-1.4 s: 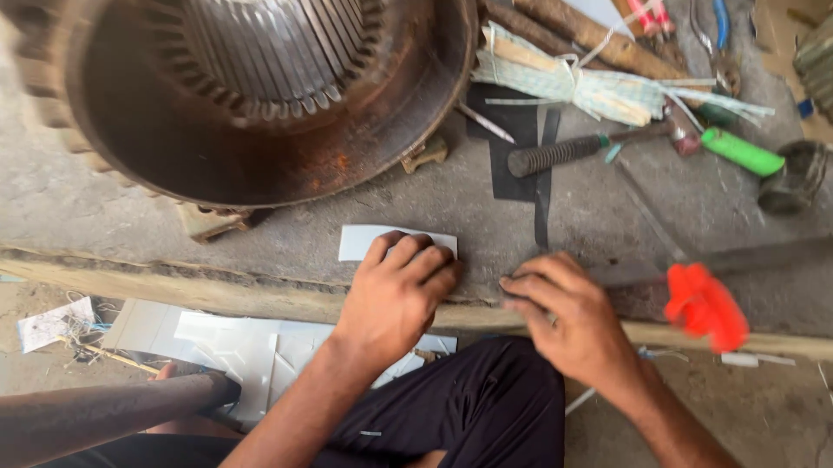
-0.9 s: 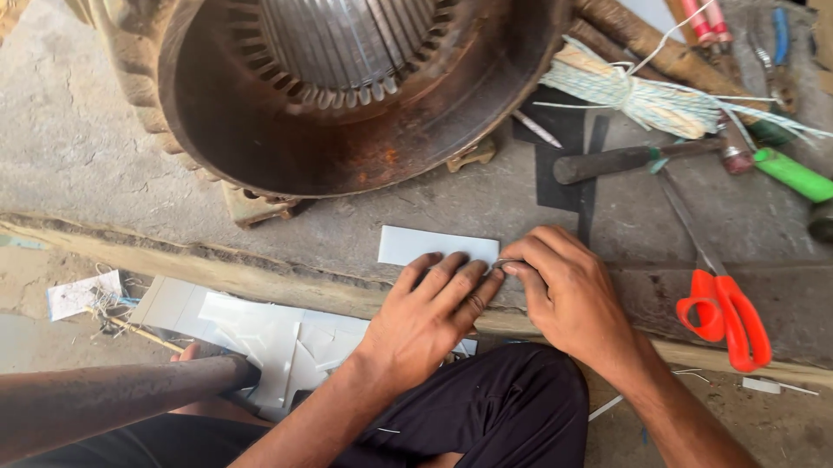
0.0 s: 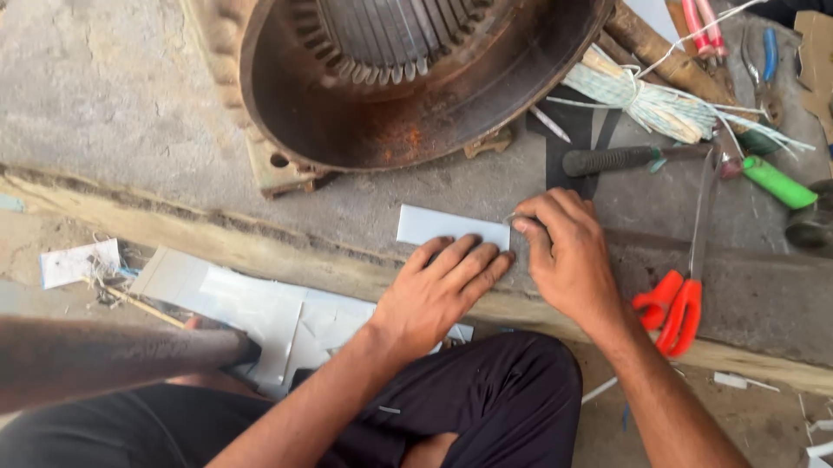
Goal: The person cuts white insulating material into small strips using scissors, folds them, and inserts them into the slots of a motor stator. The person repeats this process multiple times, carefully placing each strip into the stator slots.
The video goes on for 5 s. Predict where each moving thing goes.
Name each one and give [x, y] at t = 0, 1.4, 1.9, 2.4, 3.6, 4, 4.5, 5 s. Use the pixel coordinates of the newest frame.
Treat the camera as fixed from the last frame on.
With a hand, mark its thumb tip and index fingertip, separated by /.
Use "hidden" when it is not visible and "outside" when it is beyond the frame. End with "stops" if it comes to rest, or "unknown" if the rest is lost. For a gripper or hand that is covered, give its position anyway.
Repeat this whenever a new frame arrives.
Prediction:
white insulation strip: [453, 230] [473, 221] [423, 220] [443, 223] [484, 296] [451, 392] [458, 395] [482, 431]
long flat metal blade: [703, 247] [741, 271] [741, 273] [723, 258] [688, 240] stops
left hand: [463, 293]/[507, 252] [436, 280]/[473, 233] [463, 283]/[479, 220] [469, 284]/[500, 234] [464, 303]/[457, 299] [421, 379]/[423, 365] [417, 420]/[429, 409] [424, 428]/[429, 393]
right hand: [523, 221]/[520, 217] [549, 242]/[551, 238] [544, 242]/[547, 237] [538, 228]/[540, 222] [495, 279]/[488, 283] [442, 362]/[450, 349] [451, 407]/[440, 361] [470, 423]/[492, 391]

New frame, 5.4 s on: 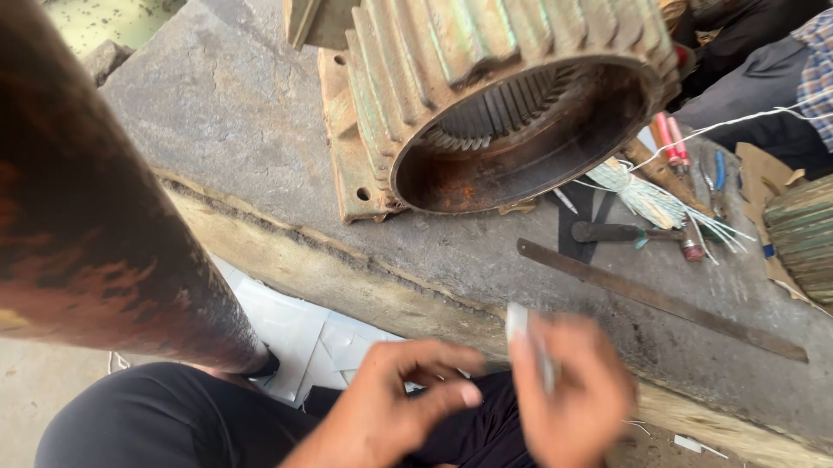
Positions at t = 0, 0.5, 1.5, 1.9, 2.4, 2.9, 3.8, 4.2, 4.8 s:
white insulation strip: [531, 346] [516, 165] [507, 188] [510, 152] [509, 167] [507, 158] [501, 143] [497, 139] [495, 139]
left hand: [465, 397]/[470, 369] [427, 367]/[423, 348] [501, 240]/[483, 185] [502, 248]/[499, 186] [494, 251]/[492, 199] [493, 251]/[494, 203] [492, 253]/[493, 205] [490, 255]/[494, 204] [487, 260]/[496, 216]
right hand: [518, 335]/[536, 327] [502, 140]/[506, 140] [499, 128]/[507, 139] [500, 148]/[510, 137] [495, 173]/[510, 145] [495, 165]/[519, 163] [496, 147]/[506, 154] [500, 153]/[503, 152] [515, 190]/[500, 153]

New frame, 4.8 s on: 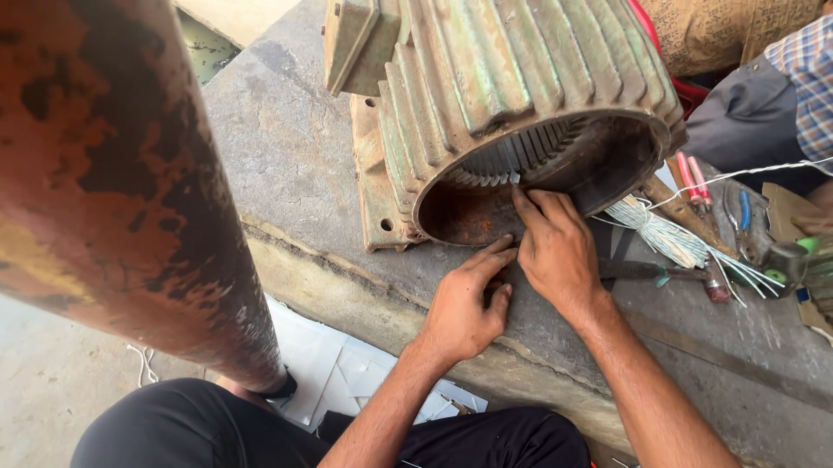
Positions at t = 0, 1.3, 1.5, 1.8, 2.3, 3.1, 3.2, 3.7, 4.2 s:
right hand: [534, 226]/[520, 190] [532, 218]/[521, 183] [530, 193]/[530, 178] [521, 179]/[529, 180] [519, 180]/[525, 174] [528, 179]/[535, 178] [527, 178]/[534, 178] [523, 178]/[530, 178] [500, 164]/[503, 155]

